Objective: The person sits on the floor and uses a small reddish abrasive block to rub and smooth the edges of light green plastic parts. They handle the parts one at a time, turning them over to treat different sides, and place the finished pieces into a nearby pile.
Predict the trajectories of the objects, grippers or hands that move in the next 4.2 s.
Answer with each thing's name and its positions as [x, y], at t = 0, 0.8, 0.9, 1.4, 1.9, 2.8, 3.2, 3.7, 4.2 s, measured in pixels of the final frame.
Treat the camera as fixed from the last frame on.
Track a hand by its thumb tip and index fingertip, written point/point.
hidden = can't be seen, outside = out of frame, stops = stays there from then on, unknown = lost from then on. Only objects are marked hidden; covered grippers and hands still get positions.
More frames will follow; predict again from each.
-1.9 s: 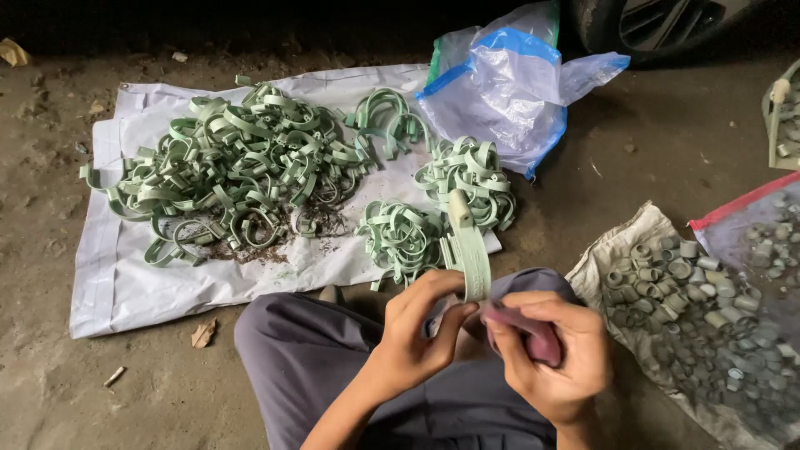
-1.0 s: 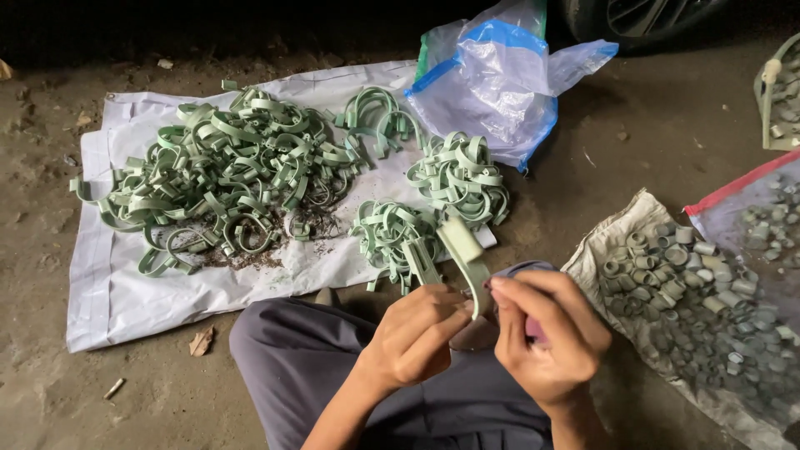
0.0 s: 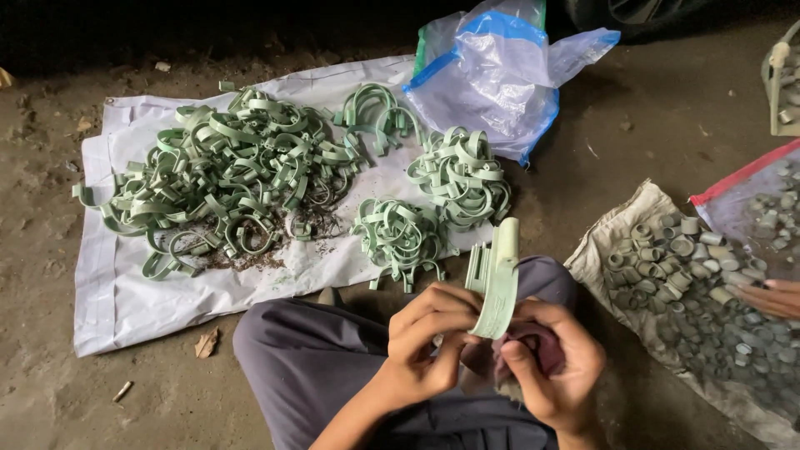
light green U-shaped plastic clamp: [496, 288] [455, 279] [470, 297] [461, 302] [444, 287] [457, 273] [459, 278] [487, 321] [474, 315]
reddish-purple abrasive cloth: [525, 352] [521, 349] [538, 342] [517, 341] [494, 322] [484, 314] [499, 300] [572, 337] [561, 342]
left hand: [469, 320]/[478, 321] [440, 309]/[461, 285] [432, 301]/[469, 301] [432, 308]/[462, 325] [433, 298]/[448, 322] [436, 287]/[452, 302] [444, 289]/[459, 308] [434, 306]/[441, 344] [414, 298]/[429, 318]
right hand: [506, 345]/[512, 314] [529, 340]/[540, 335] [545, 344]/[545, 315] [481, 316]/[487, 305] [453, 282]/[463, 265] [457, 275]/[457, 267] [484, 253]/[477, 248] [576, 301]/[581, 296] [563, 326]/[568, 310]

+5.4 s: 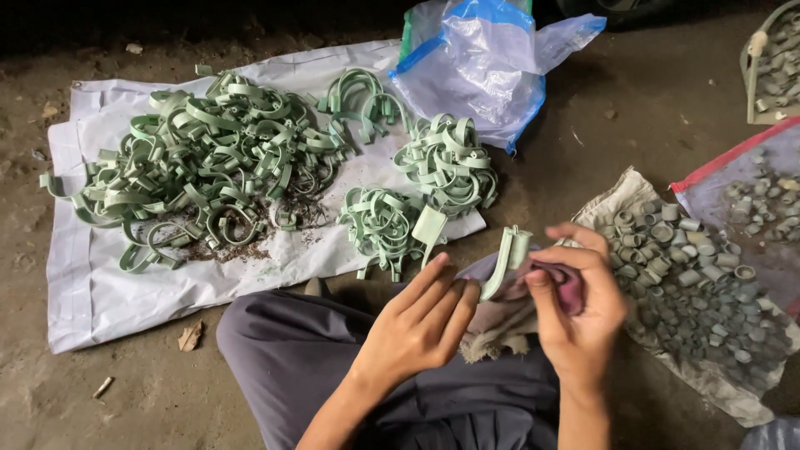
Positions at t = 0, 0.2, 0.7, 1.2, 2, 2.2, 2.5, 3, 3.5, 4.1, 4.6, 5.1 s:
light green U-shaped plastic clamp: [475, 269] [463, 258] [460, 264] [451, 264] [441, 278] [455, 286] [451, 291] [457, 291] [448, 281] [451, 270] [454, 271] [440, 256]
reddish-purple abrasive cloth: [540, 297] [549, 294] [525, 285] [507, 293] [558, 316] [543, 316] [535, 312] [523, 309] [490, 334] [513, 329] [505, 330] [481, 340]
left hand: [463, 294]/[474, 286] [458, 297]/[472, 268] [475, 301]/[471, 283] [468, 296]/[461, 290] [456, 317]/[451, 301] [449, 329]/[441, 317] [426, 334]/[434, 321] [439, 323]/[438, 336] [424, 314]/[428, 325] [447, 319]/[459, 299] [426, 310]/[448, 304] [420, 297]/[439, 291]
right hand: [534, 267]/[537, 258] [555, 265]/[563, 258] [511, 259]/[511, 242] [504, 263]/[499, 253] [541, 329]/[579, 289] [521, 315]/[535, 300] [537, 313]/[541, 302] [501, 282]/[506, 267] [461, 302]/[464, 290] [487, 308]/[496, 295] [478, 295]/[484, 288] [458, 306]/[457, 300]

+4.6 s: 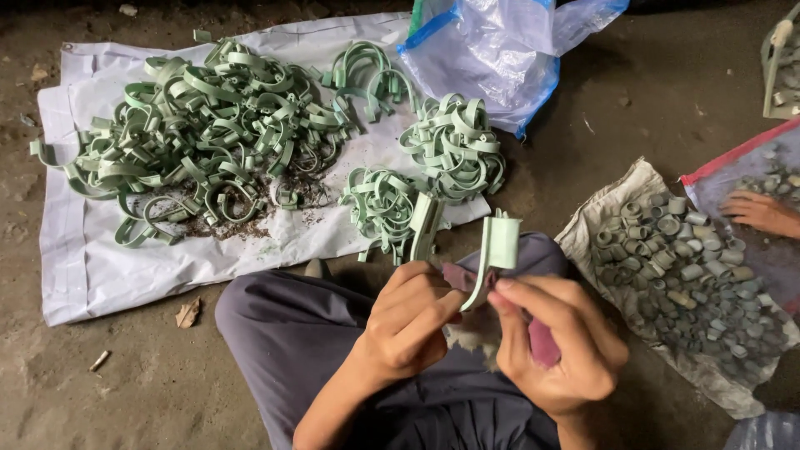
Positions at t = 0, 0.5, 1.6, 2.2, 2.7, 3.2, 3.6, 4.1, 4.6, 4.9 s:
light green U-shaped plastic clamp: [470, 262] [456, 246] [471, 287] [462, 273] [473, 262] [459, 262] [460, 265] [502, 294] [501, 275] [517, 266]
reddish-purple abrasive cloth: [525, 328] [498, 336] [561, 325] [530, 314] [526, 331] [515, 337] [499, 319] [514, 303] [518, 297] [526, 279]
left hand: [439, 303]/[462, 297] [434, 289]/[453, 282] [428, 328]/[449, 328] [420, 315]/[438, 323] [455, 302]/[463, 298] [457, 310]/[452, 301] [419, 298]/[439, 290] [434, 284]/[460, 268] [476, 284]/[499, 331] [497, 321]/[505, 318]
right hand: [497, 290]/[504, 282] [475, 300]/[474, 294] [551, 288]/[566, 279] [504, 266]/[514, 258] [506, 288]/[514, 279] [495, 297]/[505, 286] [500, 291]/[499, 285] [540, 259]/[535, 264] [526, 260]/[540, 293] [546, 258]/[558, 291]

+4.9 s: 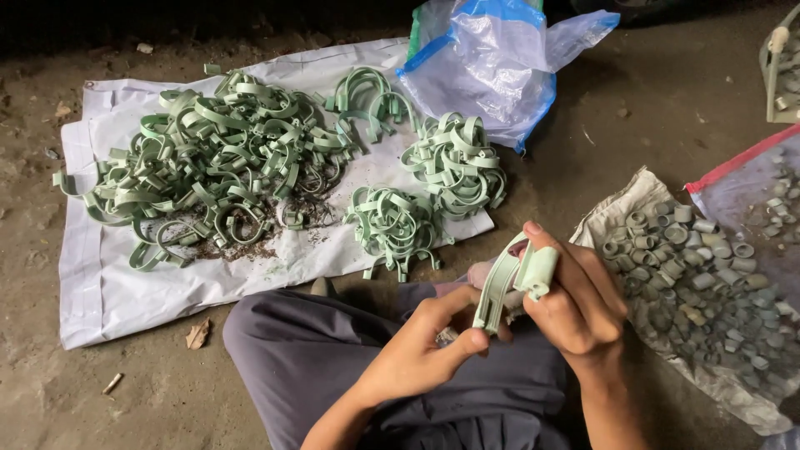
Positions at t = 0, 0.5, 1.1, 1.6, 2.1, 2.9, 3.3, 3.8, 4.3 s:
light green U-shaped plastic clamp: [508, 278] [498, 251] [489, 252] [500, 263] [494, 267] [505, 268] [487, 259] [498, 278] [488, 296]
reddish-purple abrasive cloth: [515, 290] [555, 320] [539, 309] [513, 277] [526, 313] [505, 290] [510, 299] [505, 274] [514, 294]
left hand: [490, 331]/[501, 329] [479, 318]/[481, 294] [464, 324]/[451, 310] [477, 338]/[475, 296] [446, 333]/[451, 320] [467, 345]/[470, 326] [456, 332]/[469, 307] [458, 362]/[463, 330] [467, 330]/[477, 319]
right hand: [532, 269]/[548, 300] [538, 284]/[542, 285] [491, 295]/[494, 297] [482, 256]/[480, 244] [481, 294]/[477, 280] [496, 263]/[506, 237] [471, 272]/[472, 257] [505, 259]/[512, 257] [478, 281]/[483, 258]

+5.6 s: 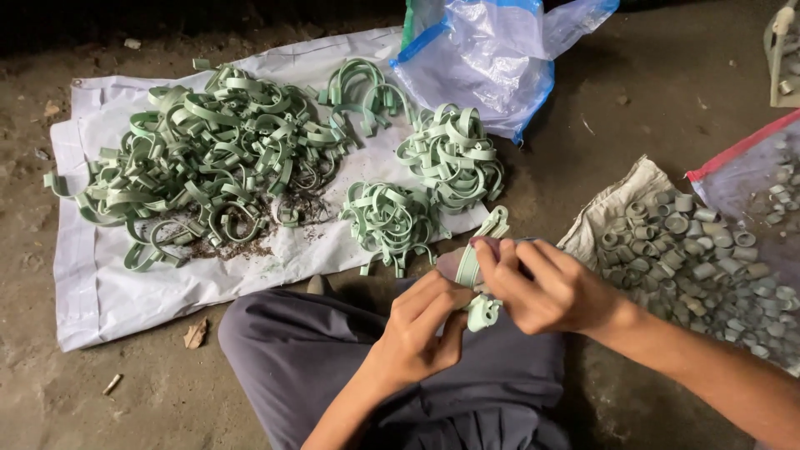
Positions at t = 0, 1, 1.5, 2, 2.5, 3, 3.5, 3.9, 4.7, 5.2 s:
light green U-shaped plastic clamp: [476, 265] [474, 282] [469, 299] [450, 288] [456, 272] [453, 299] [431, 308] [421, 307] [431, 320] [448, 323]
reddish-purple abrasive cloth: [485, 259] [489, 274] [587, 297] [530, 291] [523, 308] [521, 304] [482, 325] [460, 339] [452, 346] [457, 337]
left hand: [460, 302]/[469, 305] [464, 318]/[469, 320] [428, 337]/[462, 324] [412, 311]/[420, 261] [418, 324]/[416, 272] [378, 311]/[412, 274] [392, 321]/[415, 284] [363, 296]/[408, 283] [379, 302]/[430, 296] [399, 306]/[450, 302]
right hand: [488, 243]/[478, 242] [475, 287]/[474, 251] [589, 270]/[597, 245] [502, 296]/[496, 285] [509, 290]/[517, 282] [502, 299]/[483, 285] [442, 330]/[448, 320] [431, 338]/[428, 322] [435, 342]/[434, 335] [431, 322]/[434, 307]

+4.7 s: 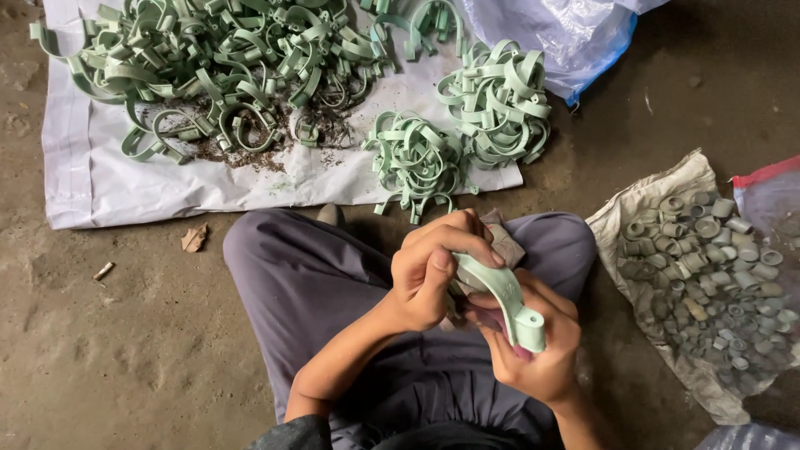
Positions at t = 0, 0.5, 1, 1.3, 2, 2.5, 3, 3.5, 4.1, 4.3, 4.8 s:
light green U-shaped plastic clamp: [496, 290] [516, 297] [503, 292] [495, 293] [504, 303] [497, 291] [500, 276] [421, 290] [462, 329] [474, 261] [496, 223]
reddish-purple abrasive cloth: [492, 315] [502, 309] [490, 306] [480, 309] [484, 310] [477, 301] [501, 307] [507, 332] [502, 316] [523, 303] [569, 322]
left hand: [443, 258]/[493, 261] [467, 268]/[515, 272] [455, 261]/[503, 266] [444, 262]/[496, 266] [449, 268]/[501, 275] [440, 259]/[487, 262] [440, 235]/[486, 240] [376, 216]/[435, 220] [421, 292]/[482, 269] [428, 246]/[476, 212] [455, 256]/[452, 219]
right hand: [473, 306]/[475, 300] [476, 286]/[482, 271] [465, 293]/[465, 291] [457, 311]/[463, 311] [470, 306]/[466, 306] [459, 308]/[457, 308] [474, 320]/[476, 305] [487, 335]/[491, 324] [479, 314]/[493, 310] [525, 291]/[534, 286] [598, 328]/[624, 331]

